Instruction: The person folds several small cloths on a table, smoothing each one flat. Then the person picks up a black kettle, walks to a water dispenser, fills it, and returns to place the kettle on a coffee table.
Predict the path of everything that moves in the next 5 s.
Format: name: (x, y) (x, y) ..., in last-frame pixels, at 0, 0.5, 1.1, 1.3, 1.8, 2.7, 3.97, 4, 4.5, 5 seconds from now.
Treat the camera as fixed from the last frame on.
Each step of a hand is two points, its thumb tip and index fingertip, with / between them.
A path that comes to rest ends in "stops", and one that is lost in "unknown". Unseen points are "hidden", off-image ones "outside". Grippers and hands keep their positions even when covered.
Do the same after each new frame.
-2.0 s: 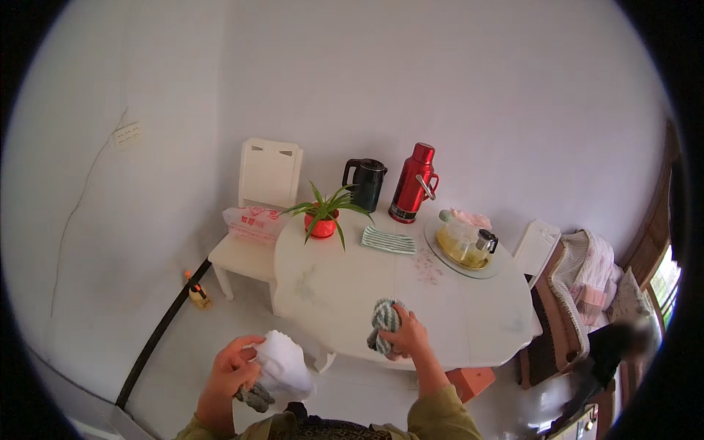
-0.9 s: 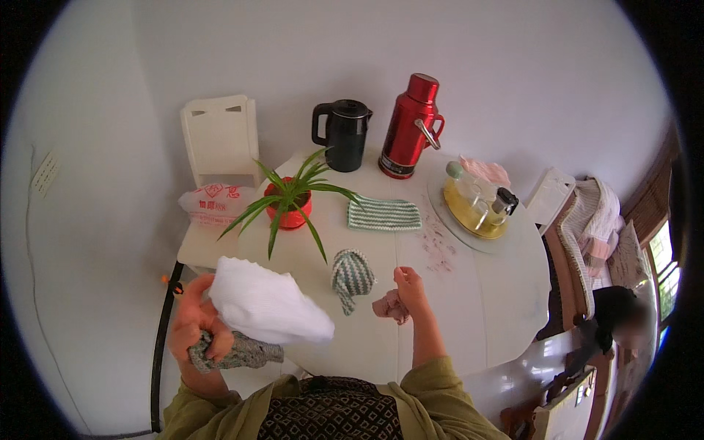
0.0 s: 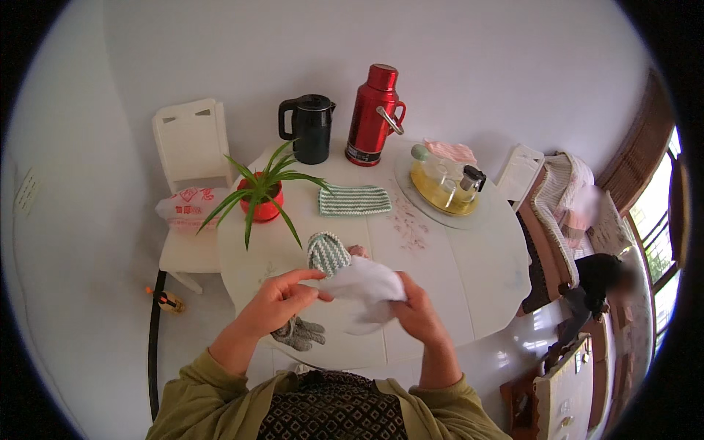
white cloth: (365, 289) (407, 324) (412, 334) (419, 334) (437, 326) (436, 361) (488, 262) (486, 262) (482, 264) (477, 260)
grey cloth: (297, 332) (292, 317) stops
left hand: (312, 291)/(323, 277) (363, 341)/(367, 305) (396, 334)/(409, 320) (402, 348)/(417, 317) (410, 344)/(407, 334) (399, 329)/(404, 329) (454, 298)/(450, 286) (456, 293)/(454, 280) (451, 270)/(446, 253) unknown
right hand: (388, 297)/(380, 279) (441, 336)/(433, 310) (433, 352)/(431, 339) (446, 338)/(444, 318) (483, 314)/(484, 305) (467, 395)/(469, 387) (524, 300)/(528, 290) (522, 297)/(526, 287) (503, 254)/(507, 246) (500, 233)/(502, 226)

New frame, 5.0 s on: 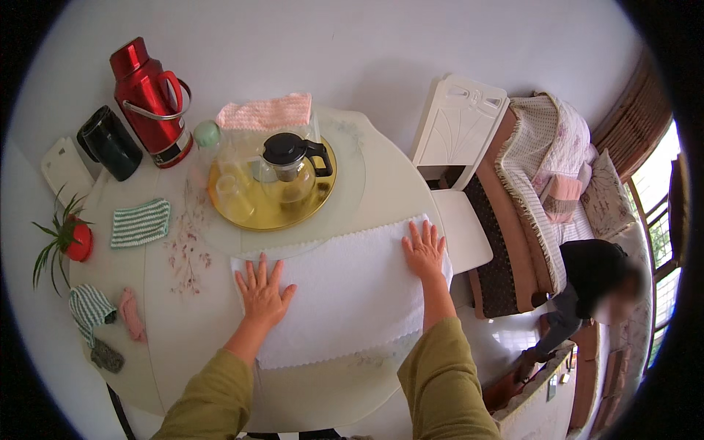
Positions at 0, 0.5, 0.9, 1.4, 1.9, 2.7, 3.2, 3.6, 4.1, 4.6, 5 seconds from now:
right hand: (404, 240)/(414, 223) (401, 295)/(413, 275) (408, 299)/(422, 277) (354, 355)/(355, 349) (278, 296)/(284, 293) (277, 301)/(282, 298) (278, 304)/(281, 305) (270, 309)/(276, 305) (283, 303)/(282, 305) (407, 416)/(431, 395) outside/(387, 426)

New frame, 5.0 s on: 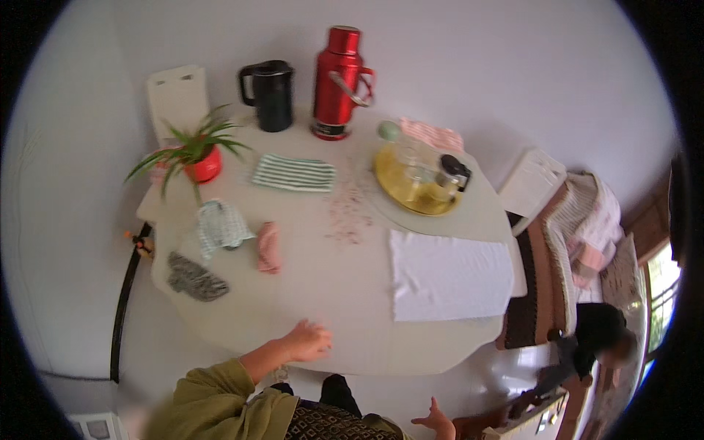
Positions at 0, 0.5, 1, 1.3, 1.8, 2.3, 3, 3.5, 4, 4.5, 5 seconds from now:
grey cloth: (196, 278) (196, 278) (209, 300) (252, 333) (214, 293) (211, 286) stops
pink cloth: (269, 247) (269, 247) (269, 247) (269, 247) (269, 240) (252, 306) (253, 309) (281, 309) (306, 308) (290, 310) (293, 320)
left hand: (321, 353)/(323, 346) (241, 315)/(241, 310) (231, 312)/(223, 309) (257, 334)/(250, 322) (214, 287)/(211, 274) (245, 299)/(260, 298) (268, 311)/(275, 319) (289, 344)/(290, 338) (306, 307)/(309, 300) (293, 318)/(293, 301) (290, 298)/(283, 306)
right hand: (413, 417)/(431, 402) (342, 374)/(346, 360) (308, 358)/(311, 346) (263, 334)/(262, 325) (269, 262)/(275, 239) (270, 293)/(261, 288) (263, 342)/(265, 310) (301, 341)/(301, 338) (303, 312)/(315, 312) (296, 321)/(312, 312) (320, 316)/(321, 315)

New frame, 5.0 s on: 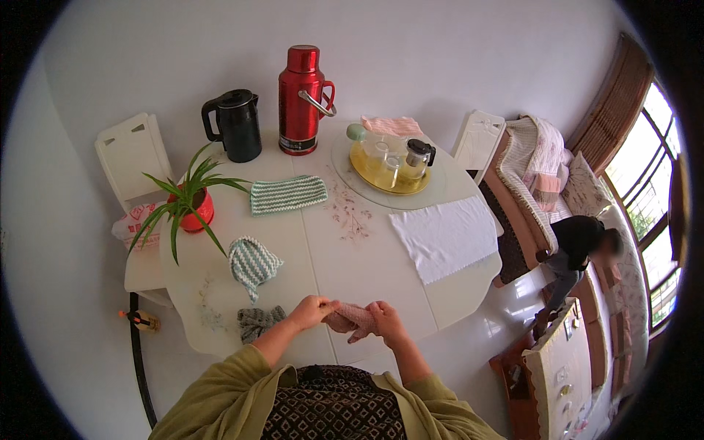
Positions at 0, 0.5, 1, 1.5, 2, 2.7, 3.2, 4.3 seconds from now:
pink cloth: (351, 319) (335, 316) (341, 316) (354, 270) (360, 283) (342, 260) (338, 261) (382, 310)
left hand: (339, 302)/(332, 313) (327, 314)/(328, 308) (326, 315)/(327, 311) (334, 245)/(339, 240) (344, 314)/(350, 300) (338, 266)/(330, 248) (331, 257)/(324, 241) (376, 328)/(375, 310)
right hand: (368, 306)/(367, 306) (365, 303)/(362, 307) (375, 304)/(369, 306) (399, 263)/(394, 255) (379, 304)/(378, 294) (343, 260)/(348, 243) (337, 250)/(341, 233) (380, 319)/(387, 303)

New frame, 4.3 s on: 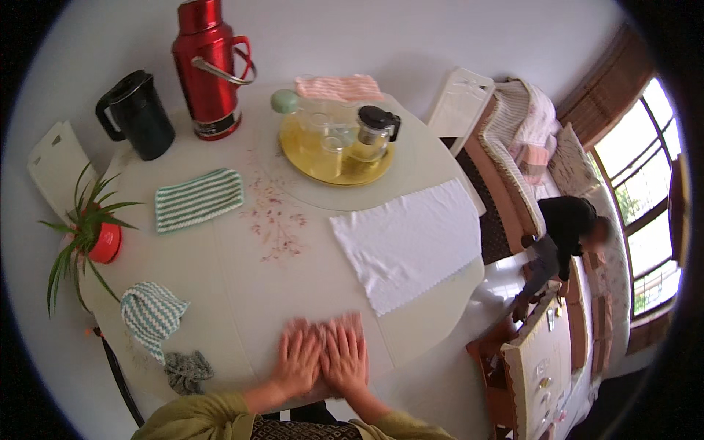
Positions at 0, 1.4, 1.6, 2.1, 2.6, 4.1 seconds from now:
pink cloth: (322, 350) (250, 363) (265, 379) (260, 289) (263, 276) (277, 305)
left hand: (319, 365)/(317, 344) (256, 370)/(242, 350) (275, 397)/(266, 378) (262, 292)/(253, 267) (263, 276)/(255, 256) (273, 303)/(261, 276)
right hand: (324, 353)/(332, 334) (252, 353)/(247, 334) (275, 383)/(271, 364) (267, 275)/(273, 253) (267, 260)/(272, 239) (289, 281)/(291, 259)

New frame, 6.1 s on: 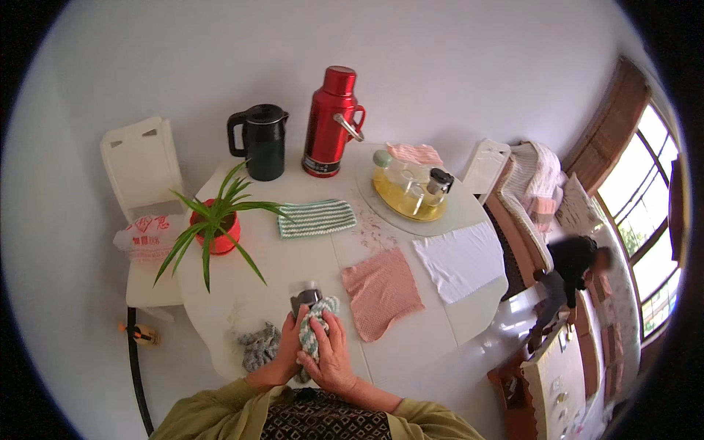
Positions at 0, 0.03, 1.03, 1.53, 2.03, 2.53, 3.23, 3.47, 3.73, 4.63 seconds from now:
green and white striped cloth: (315, 330) (314, 334) (427, 361) (429, 362) (398, 341) (342, 373) outside (359, 437) outside outside
dark bottle with clear lid: (306, 302) (306, 304) (359, 374) (364, 375) (352, 348) (324, 386) outside outside outside outside
left hand: (301, 306)/(312, 308) (301, 311)/(312, 311) (369, 380)/(365, 365) (372, 382)/(365, 369) (359, 346)/(356, 341) (326, 376)/(333, 374) outside/(356, 422) outside outside outside
right hand: (302, 347)/(316, 315) (304, 347)/(319, 315) (421, 343)/(414, 330) (422, 348)/(414, 325) (394, 342)/(398, 316) (355, 367)/(357, 352) (377, 429)/(353, 419) outside outside outside

